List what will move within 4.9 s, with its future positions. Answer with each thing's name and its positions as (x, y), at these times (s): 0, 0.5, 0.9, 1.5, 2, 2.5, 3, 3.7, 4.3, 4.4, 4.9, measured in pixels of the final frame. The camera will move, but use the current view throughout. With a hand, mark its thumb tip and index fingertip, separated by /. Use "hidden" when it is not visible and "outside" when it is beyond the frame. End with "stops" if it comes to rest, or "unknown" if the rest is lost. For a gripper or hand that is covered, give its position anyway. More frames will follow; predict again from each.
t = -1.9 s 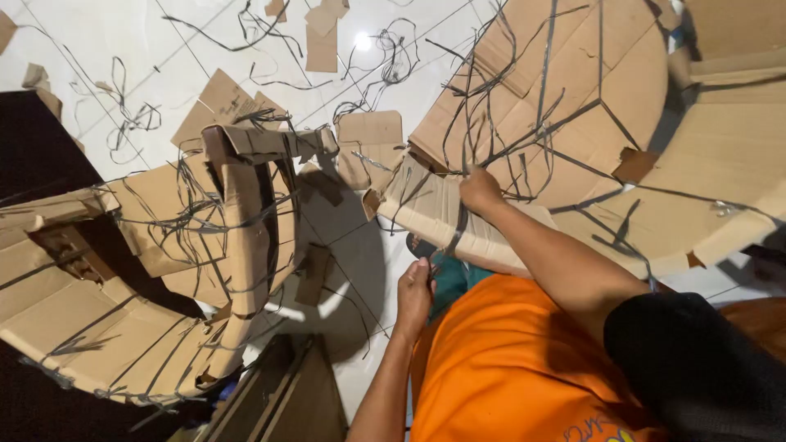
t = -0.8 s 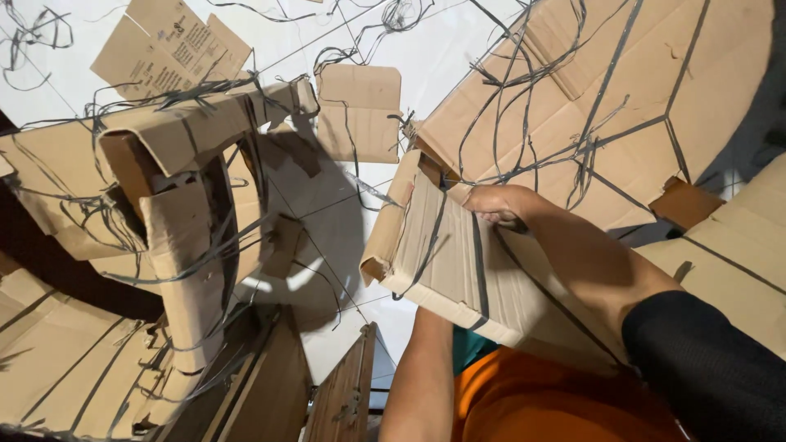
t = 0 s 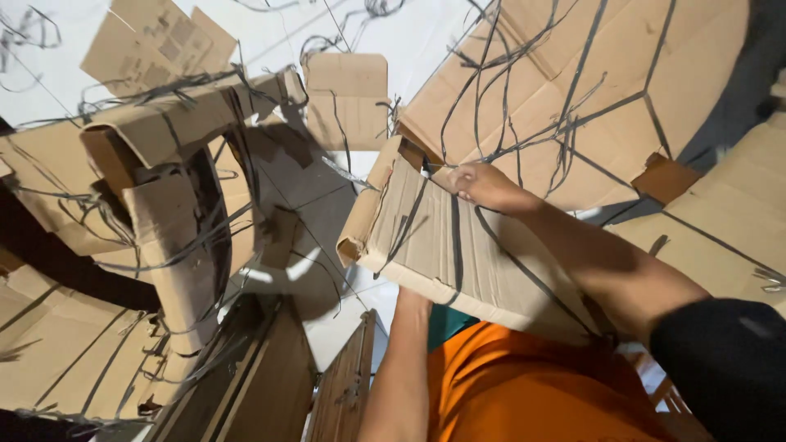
black plastic tying string: (457, 252) (444, 278) (433, 310) (432, 326) (430, 316) (442, 293) (434, 289) (441, 296) (423, 295) (426, 294) (444, 313)
left hand: (419, 245)/(425, 252) (407, 271)/(415, 282) (401, 283)/(410, 291) (409, 333)/(415, 329) (430, 307)/(434, 292) (437, 290)/(437, 286) (438, 279)/(436, 279) (428, 287)/(433, 295) (415, 276)/(430, 278) (420, 277)/(434, 280) (456, 316)/(438, 315)
right hand: (455, 183)/(450, 186) (441, 331)/(421, 321) (438, 339)/(436, 327) (465, 326)/(464, 325) (427, 332)/(421, 333) (456, 305)/(457, 308) (430, 315)/(432, 315) (456, 299)/(452, 298) (435, 327)/(429, 313) (434, 319)/(439, 310) (451, 325)/(469, 323)

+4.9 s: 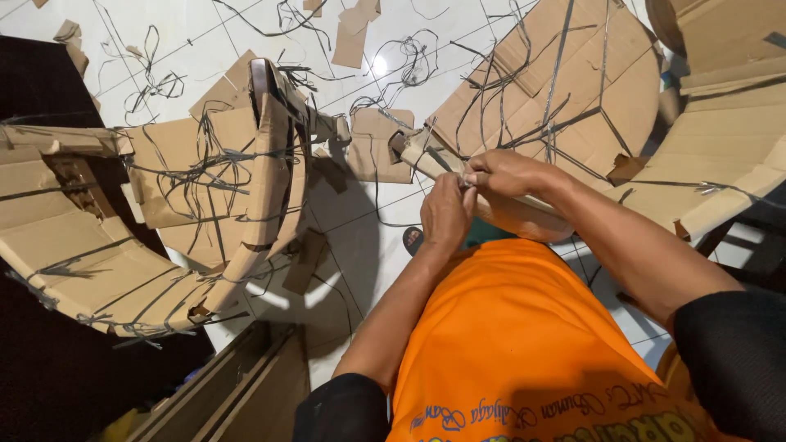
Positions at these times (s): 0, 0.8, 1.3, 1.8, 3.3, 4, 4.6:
left hand: (473, 190)/(460, 186) (457, 190)/(450, 191) (446, 184)/(437, 177) (463, 189)/(463, 176) (449, 214)/(444, 217) (424, 208)/(416, 197) (500, 186)/(481, 201)
right hand: (469, 182)/(482, 186) (459, 187)/(469, 185) (458, 183)/(465, 182) (464, 184)/(471, 182) (458, 166)/(472, 166) (482, 206)/(497, 166) (506, 202)/(502, 193)

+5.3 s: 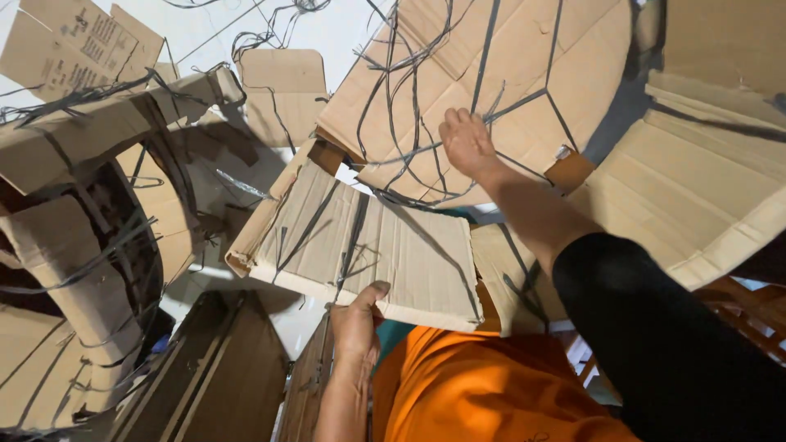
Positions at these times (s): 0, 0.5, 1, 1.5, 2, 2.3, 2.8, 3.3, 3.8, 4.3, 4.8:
black plastic tying string: (424, 150) (401, 230) (422, 313) (398, 317) (411, 301) (416, 279) (430, 256) (432, 258) (427, 254) (391, 305) (385, 320)
left hand: (383, 290)/(384, 285) (392, 279)/(377, 278) (379, 295)/(377, 289) (394, 309)/(400, 313) (397, 317)/(400, 327) (396, 317)/(400, 321) (397, 293)/(396, 303) (408, 284)/(410, 292) (400, 283)/(405, 289) (386, 316)/(388, 326) (386, 329)/(380, 325)
right hand: (460, 137)/(451, 136) (414, 266)/(426, 252) (429, 347)/(425, 335) (397, 374)/(400, 368) (382, 266)/(398, 240) (396, 234)/(404, 212) (389, 187)/(406, 198) (388, 185)/(405, 202) (396, 190)/(398, 197) (391, 346)/(375, 334) (386, 331)/(385, 324)

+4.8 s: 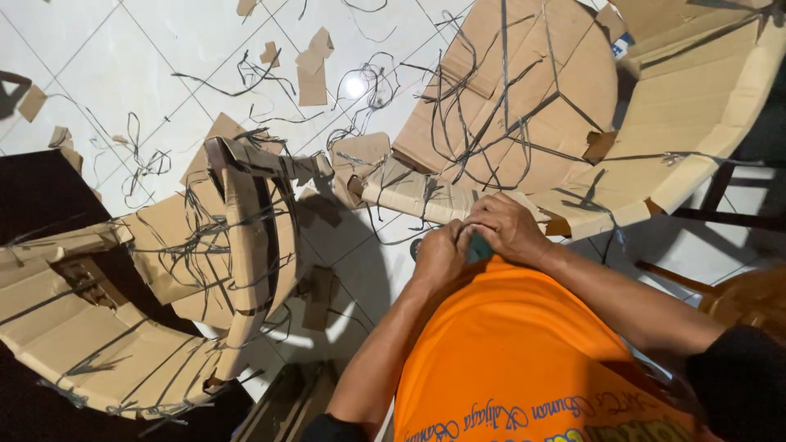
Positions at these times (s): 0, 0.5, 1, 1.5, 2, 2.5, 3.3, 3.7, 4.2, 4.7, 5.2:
black plastic tying string: (468, 222) (468, 219) (470, 214) (476, 209) (477, 214) (472, 209) (469, 218) (473, 219) stops
left hand: (470, 229)/(464, 238) (463, 209)/(468, 225) (475, 228)/(469, 223) (469, 215)/(474, 214) (485, 217)/(488, 213) (469, 209)/(471, 220) (463, 214)/(470, 224) (471, 216)/(466, 219) (489, 240)/(475, 230) (493, 235)/(474, 221) (471, 219)/(472, 222)
right hand: (470, 226)/(468, 223) (474, 227)/(468, 228) (474, 215)/(470, 215) (499, 204)/(495, 205) (475, 219)/(483, 212) (484, 210)/(474, 203) (470, 220)/(467, 214) (479, 224)/(479, 230) (479, 216)/(483, 222) (485, 220)/(492, 229) (480, 215)/(481, 221)

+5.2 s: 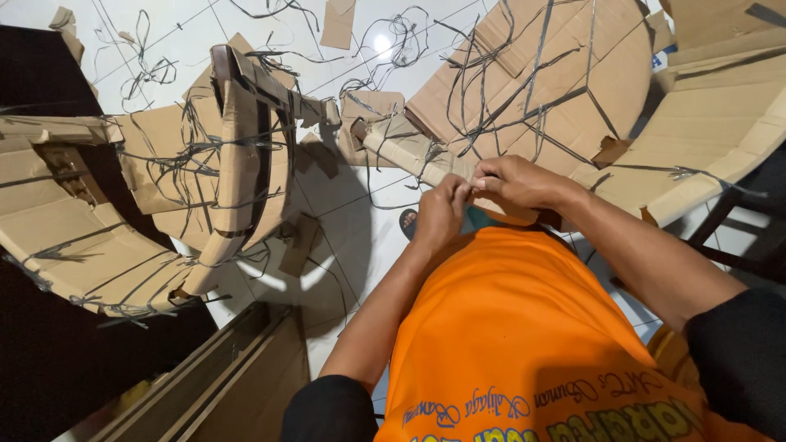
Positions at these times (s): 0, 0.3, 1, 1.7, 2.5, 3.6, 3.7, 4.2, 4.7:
left hand: (466, 186)/(467, 190) (461, 181)/(466, 187) (458, 175)/(458, 183) (484, 208)/(471, 196) (474, 201)/(473, 201) (470, 218)/(464, 220) (468, 223)/(463, 225) (465, 222)/(457, 223) (507, 152)/(487, 137)
right hand: (476, 183)/(476, 190) (472, 190)/(471, 187) (474, 191)/(467, 173) (478, 192)/(485, 199) (484, 197)/(488, 192) (492, 165)/(494, 168) (489, 167)/(490, 171) (484, 177)/(479, 181) (510, 115)/(499, 108)

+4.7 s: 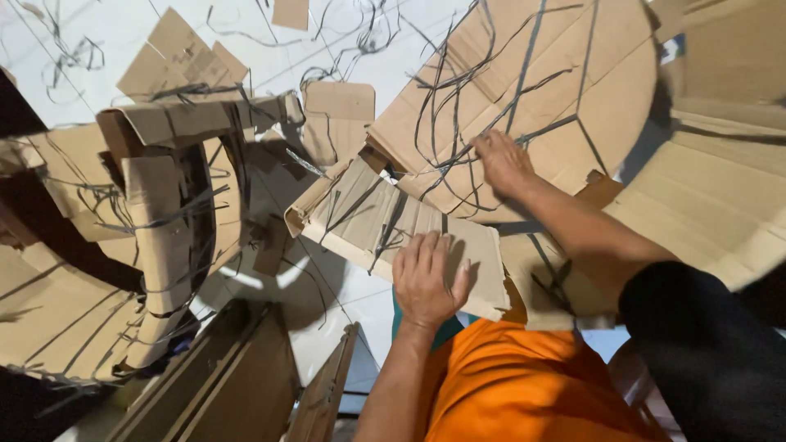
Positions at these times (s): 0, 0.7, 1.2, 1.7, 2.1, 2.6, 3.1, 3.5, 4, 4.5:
black plastic tying string: (464, 157) (497, 150) (470, 297) (459, 300) (488, 276) (500, 271) (498, 274) (497, 275) (493, 272) (486, 282)
left hand: (469, 263)/(448, 235) (468, 265)/(454, 244) (475, 326)/(460, 313) (459, 320)/(466, 318) (490, 333)/(494, 332) (457, 323)/(465, 305) (459, 268)/(459, 268) (471, 276)/(469, 276) (464, 300)/(462, 303) (464, 322)/(466, 342)
right hand: (486, 159)/(474, 148) (519, 160)/(517, 155) (474, 359)/(473, 331) (488, 318)/(499, 294) (476, 243)/(476, 216) (499, 220)/(504, 185) (468, 214)/(478, 221) (461, 202)/(475, 223) (461, 211)/(476, 221) (520, 244)/(514, 233)

